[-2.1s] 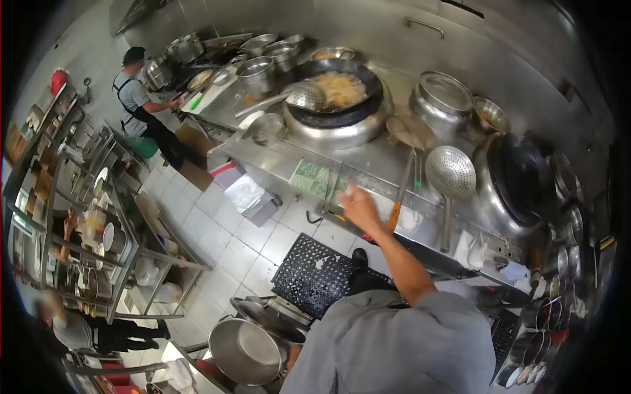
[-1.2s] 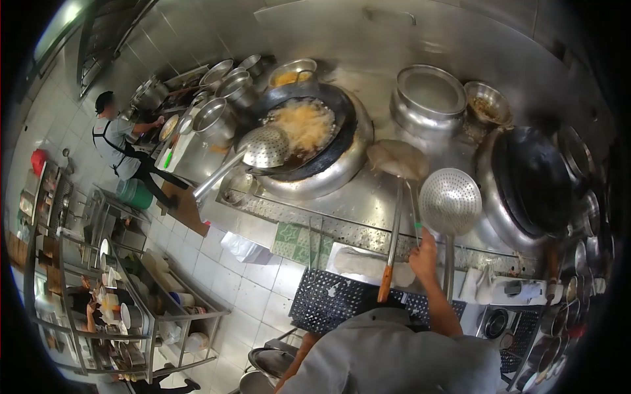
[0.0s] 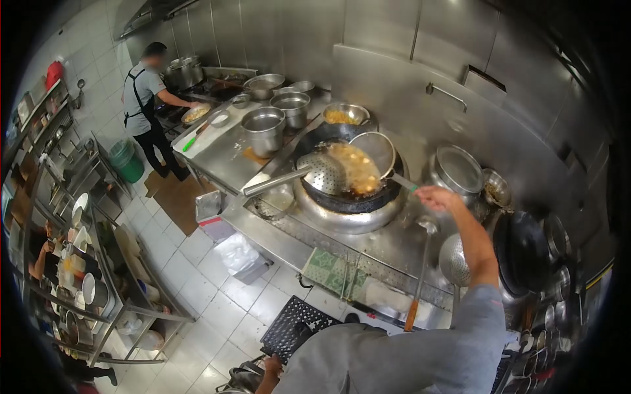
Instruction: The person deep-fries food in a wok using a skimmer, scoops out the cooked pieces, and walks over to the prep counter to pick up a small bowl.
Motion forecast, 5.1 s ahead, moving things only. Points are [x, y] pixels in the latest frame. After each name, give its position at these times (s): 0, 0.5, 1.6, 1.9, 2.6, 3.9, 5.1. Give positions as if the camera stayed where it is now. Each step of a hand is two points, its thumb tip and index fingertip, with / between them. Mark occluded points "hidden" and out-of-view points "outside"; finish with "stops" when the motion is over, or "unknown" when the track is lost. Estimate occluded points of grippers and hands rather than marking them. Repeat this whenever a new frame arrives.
mesh strainer with green handle: [374, 156] [374, 156] [375, 163] [371, 162] [383, 132] [372, 138] [375, 146]
batch of small fried cubes: [359, 171] [357, 155] [350, 169] [348, 167] [354, 169] [361, 154] [365, 157]
left hand: [277, 353]/[279, 359] [256, 313]/[259, 314] outside outside [237, 276]/[241, 289] [288, 340]/[282, 342] [288, 339]/[285, 338]
right hand: [419, 194]/[416, 195] [397, 209]/[393, 208] [391, 209]/[388, 207] [390, 209]/[385, 204] [401, 201]/[398, 197] [392, 209]/[390, 203] [397, 212]/[393, 208]

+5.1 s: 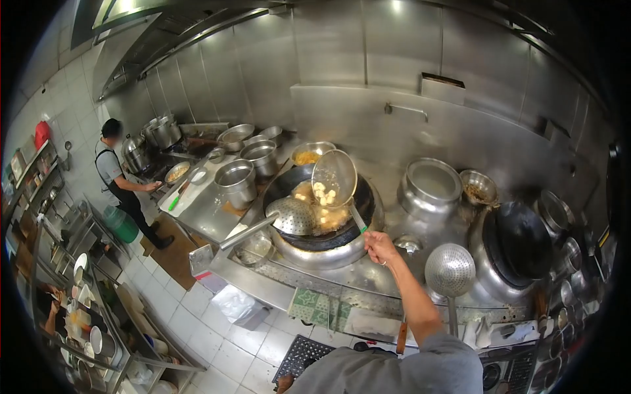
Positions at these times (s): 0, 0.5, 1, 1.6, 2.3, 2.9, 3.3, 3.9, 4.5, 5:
mesh strainer with green handle: [335, 181] [346, 165] [334, 194] [325, 184] [327, 191] [317, 189] [329, 178] [317, 188] [324, 187] [338, 193]
batch of small fried cubes: [324, 194] [326, 207] [317, 209] [312, 210] [313, 210] [303, 206] [312, 214] [310, 211] [309, 206] [312, 212]
left hand: [293, 376]/[291, 376] [298, 378]/[295, 379] [295, 382]/[293, 384] [283, 381]/[281, 381] [281, 389]/[279, 387] [279, 383]/[277, 382] [278, 386]/[277, 386] [270, 384]/[271, 386] [278, 384]/[277, 384] [282, 385]/[280, 385]
right hand: [366, 240]/[362, 238] [379, 228]/[376, 225] [366, 238]/[364, 236] [358, 251]/[357, 249] [365, 232]/[363, 232] [352, 248]/[350, 247] [361, 241]/[359, 241] [361, 222]/[359, 223] [364, 247]/[362, 246] [368, 245]/[366, 245]

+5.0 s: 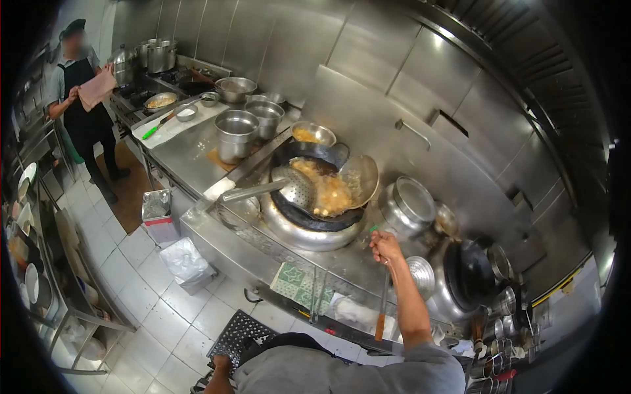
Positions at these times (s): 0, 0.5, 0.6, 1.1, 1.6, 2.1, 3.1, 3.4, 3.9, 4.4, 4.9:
mesh strainer with green handle: [361, 182] [353, 189] [358, 183] [369, 168] [366, 188] [374, 182] [371, 176] [386, 174] [457, 181] [452, 218] [380, 161]
left hand: [230, 364]/[227, 363] [233, 374]/[230, 371] [234, 374]/[231, 370] [248, 370]/[245, 370] [249, 368]/[248, 368] [252, 371]/[250, 371] [254, 372]/[251, 371] [254, 370]/[252, 368] [259, 365]/[257, 365] [265, 377]/[263, 376] [270, 360]/[264, 368]
right hand: [374, 237]/[373, 237] [370, 243]/[367, 240] [369, 243]/[366, 242] [378, 236]/[375, 229] [371, 233]/[369, 234] [378, 241]/[374, 236] [376, 236]/[374, 235] [386, 239]/[382, 235] [444, 232]/[441, 227] [442, 240]/[443, 238] [394, 238]/[392, 228]

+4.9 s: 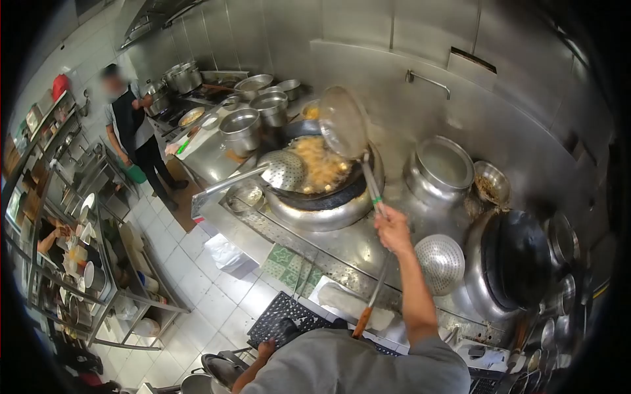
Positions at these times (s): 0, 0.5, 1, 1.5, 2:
mesh strainer with green handle: [343, 124] [307, 129] [306, 154] [339, 131] [326, 152]
right hand: [378, 215]/[376, 202] [337, 186]/[333, 179] [372, 194]/[364, 184] [377, 188]/[376, 181] [360, 195]/[358, 194]

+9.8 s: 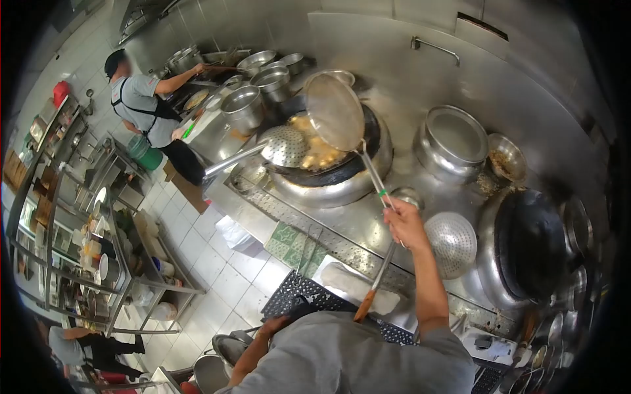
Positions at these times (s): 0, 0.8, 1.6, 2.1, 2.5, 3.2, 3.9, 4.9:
mesh strainer with green handle: [335, 114] [304, 131] [278, 125] [296, 137] [287, 137] [283, 136] [270, 113] [255, 113]
perforated steel skimmer: [281, 147] [281, 147] [278, 149] [285, 120] [271, 116] [252, 110] [229, 155] [231, 155]
large golden fried piece: hidden hidden hidden [238, 148] [238, 148] [236, 148] [217, 140] [218, 158]
left hand: [287, 317]/[287, 316] [217, 194]/[215, 189] [221, 168]/[226, 155] [232, 159]/[235, 154] [226, 163]/[229, 161] [216, 172]/[219, 169] [213, 209]/[215, 209] [213, 206]/[219, 205]
right hand: [389, 209]/[385, 196] [326, 222]/[329, 211] [292, 225]/[299, 213] [313, 203]/[314, 201] [310, 205]/[311, 200] [310, 206]/[311, 201] [291, 197]/[297, 188] [278, 195]/[285, 184]

